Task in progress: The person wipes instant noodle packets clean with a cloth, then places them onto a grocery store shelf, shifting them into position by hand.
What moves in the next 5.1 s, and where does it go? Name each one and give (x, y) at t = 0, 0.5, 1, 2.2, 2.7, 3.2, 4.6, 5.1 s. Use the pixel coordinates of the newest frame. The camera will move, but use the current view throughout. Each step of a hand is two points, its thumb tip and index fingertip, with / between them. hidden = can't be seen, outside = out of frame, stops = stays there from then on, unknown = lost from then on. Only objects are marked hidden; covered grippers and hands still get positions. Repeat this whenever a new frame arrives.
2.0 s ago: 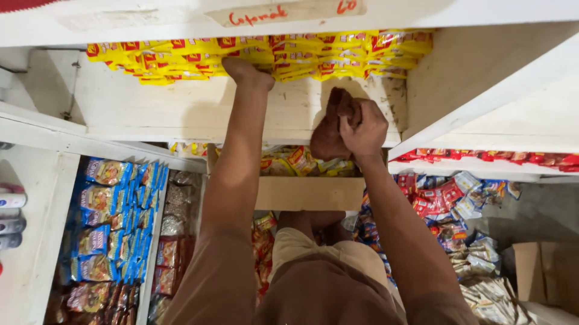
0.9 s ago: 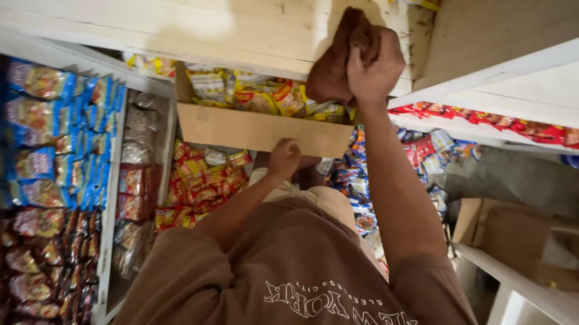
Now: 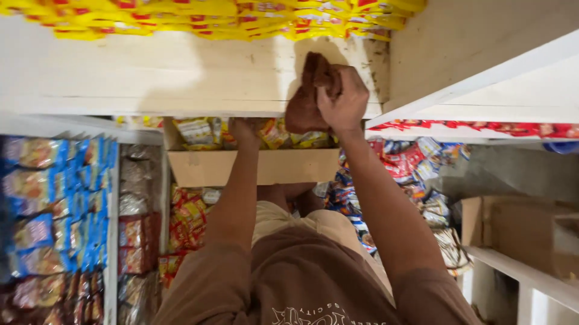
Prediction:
brown cloth: (308, 95) (324, 96) (294, 176) (363, 159) (267, 206) (297, 195) (309, 208) (337, 190)
yellow instant noodle packet: hidden (285, 173) (266, 181) (272, 168) (234, 168) (256, 207) (247, 216) (288, 222)
left hand: (234, 106)/(243, 97) (256, 169)/(279, 157) (271, 176)/(290, 161) (267, 184)/(263, 158) (196, 167)/(248, 153) (257, 234)/(261, 183) (246, 223)/(239, 195) (265, 219)/(278, 199)
right hand: (321, 80)/(331, 70) (361, 72)/(367, 61) (279, 221)/(274, 190) (393, 166)/(395, 130) (267, 255)/(237, 232) (282, 216)/(293, 190) (321, 208)/(328, 196) (357, 191)/(370, 171)

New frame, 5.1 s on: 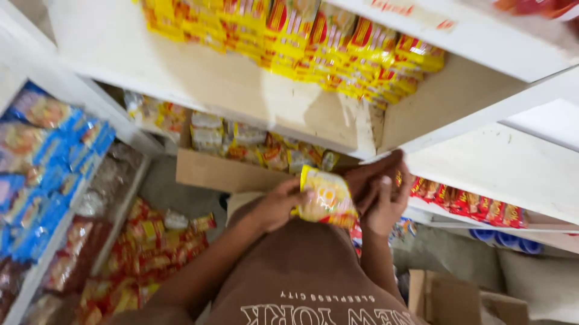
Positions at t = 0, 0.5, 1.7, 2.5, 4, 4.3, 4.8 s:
brown cloth: (369, 179) (341, 186) (393, 209) (414, 239) (395, 179) (375, 218) (381, 212)
yellow instant noodle packet: (326, 199) hidden (377, 166) (371, 186) (352, 171) (361, 152) (342, 146)
left hand: (311, 190)/(319, 181) (301, 167)/(344, 160) (366, 223)/(366, 138) (340, 210)/(368, 140) (341, 175)/(350, 147) (343, 167)/(357, 108) (339, 149)/(372, 155)
right hand: (386, 179)/(396, 167) (332, 212)/(359, 171) (327, 274)/(355, 236) (377, 214)/(419, 179) (355, 180)/(382, 153) (352, 186)/(382, 157) (352, 174)/(399, 151)

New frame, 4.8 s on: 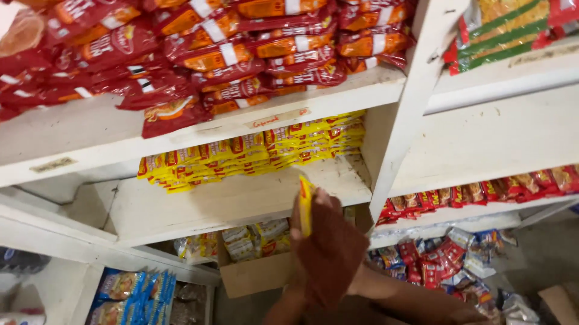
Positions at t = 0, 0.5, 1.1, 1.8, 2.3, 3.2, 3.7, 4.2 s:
brown cloth: (333, 253) (357, 226) (347, 220) (331, 212) (326, 224) (365, 204) (349, 211) (328, 230)
yellow instant noodle packet: (305, 208) (332, 215) (322, 229) (312, 225) (303, 221) (329, 213) (319, 224) (295, 210)
left hand: (310, 210)/(325, 204) (321, 243)/(331, 210) (312, 242)/(319, 200) (300, 238)/(306, 194) (296, 245)/(297, 195) (321, 231)/(310, 191) (321, 234)/(306, 197) (279, 224)/(283, 185)
right hand: (297, 233)/(317, 200) (320, 235)/(335, 214) (313, 222)/(320, 203) (309, 224)/(307, 191) (300, 234)/(297, 205) (361, 203)/(335, 188) (335, 238)/(331, 198) (304, 214)/(301, 200)

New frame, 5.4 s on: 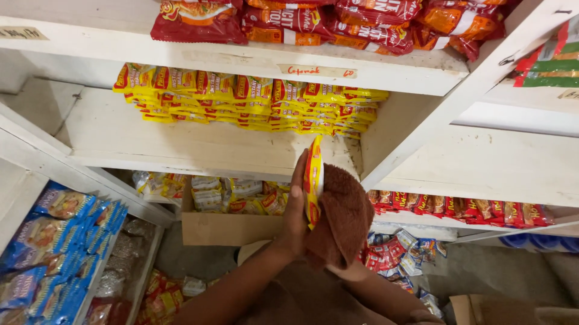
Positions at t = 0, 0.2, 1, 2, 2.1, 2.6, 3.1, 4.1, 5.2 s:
brown cloth: (342, 217) (347, 216) (363, 205) (320, 223) (328, 219) (329, 227) (348, 214) (337, 249) (381, 212)
yellow instant noodle packet: (313, 182) (318, 193) (333, 206) (296, 165) (301, 174) (310, 170) (328, 176) (323, 191) (316, 218)
left hand: (295, 187)/(306, 152) (299, 203)/(308, 161) (325, 209)/(329, 174) (278, 168)/(310, 153) (284, 179)/(299, 148) (297, 175)/(311, 146) (325, 196)/(330, 165) (302, 204)/(322, 161) (305, 221)/(314, 205)
right hand: (311, 219)/(324, 190) (304, 212)/(316, 179) (346, 213)/(351, 188) (297, 202)/(303, 177) (293, 204)/(307, 176) (318, 193)/(321, 178) (325, 178)/(346, 175) (317, 216)/(334, 188) (402, 206)/(396, 193)

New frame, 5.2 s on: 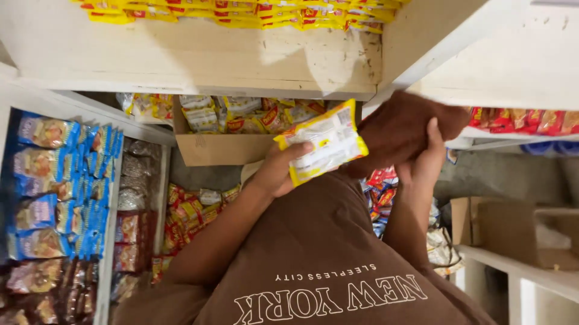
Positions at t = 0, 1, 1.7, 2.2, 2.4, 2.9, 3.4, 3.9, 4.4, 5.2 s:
brown cloth: (403, 128) (304, 117) (339, 104) (313, 134) (335, 115) (315, 122) (361, 86) (309, 146) (306, 129) (280, 148)
yellow instant noodle packet: (322, 143) (306, 151) (314, 140) (316, 130) (324, 139) (287, 130) (319, 132) (281, 145) (288, 153) (288, 132)
left hand: (309, 148)/(320, 126) (307, 155)/(313, 142) (314, 150)/(319, 117) (327, 152)/(323, 120) (324, 148)/(329, 128) (305, 132)/(305, 108) (320, 156)/(322, 137) (303, 169)/(308, 144) (305, 163)/(308, 142) (301, 170)/(292, 134)
right hand: (433, 120)/(424, 102) (332, 142)/(325, 101) (332, 127)/(337, 79) (331, 155)/(322, 119) (339, 133)/(324, 107) (329, 148)/(327, 114) (357, 107)/(365, 81) (316, 174)/(321, 135) (299, 161)/(301, 148) (287, 183)/(280, 153)

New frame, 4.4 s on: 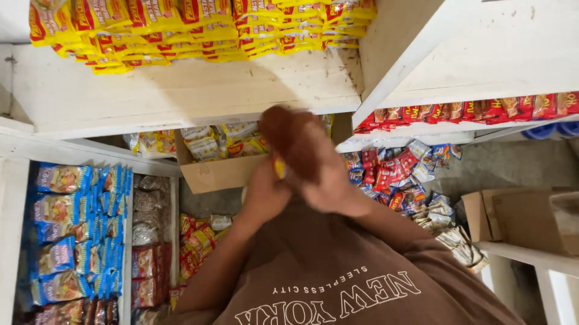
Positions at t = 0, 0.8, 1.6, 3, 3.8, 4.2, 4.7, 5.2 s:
brown cloth: (291, 141) (268, 160) (260, 170) (305, 132) (297, 158) (312, 132) (301, 141) (283, 163)
yellow instant noodle packet: (280, 166) (275, 145) (274, 119) (269, 155) (263, 169) (262, 154) (259, 150) (254, 167)
left hand: (297, 173)/(297, 153) (291, 179)/(279, 146) (275, 168)/(268, 138) (278, 167)/(274, 151) (277, 168)/(277, 153) (267, 168)/(261, 153) (273, 160)/(269, 144) (274, 170)/(272, 151)
right hand: (288, 170)/(288, 158) (278, 192)/(267, 164) (292, 202)/(261, 168) (317, 149)/(309, 120) (302, 178)/(298, 141) (322, 154)/(315, 115) (315, 165)/(305, 129) (288, 185)/(282, 153)

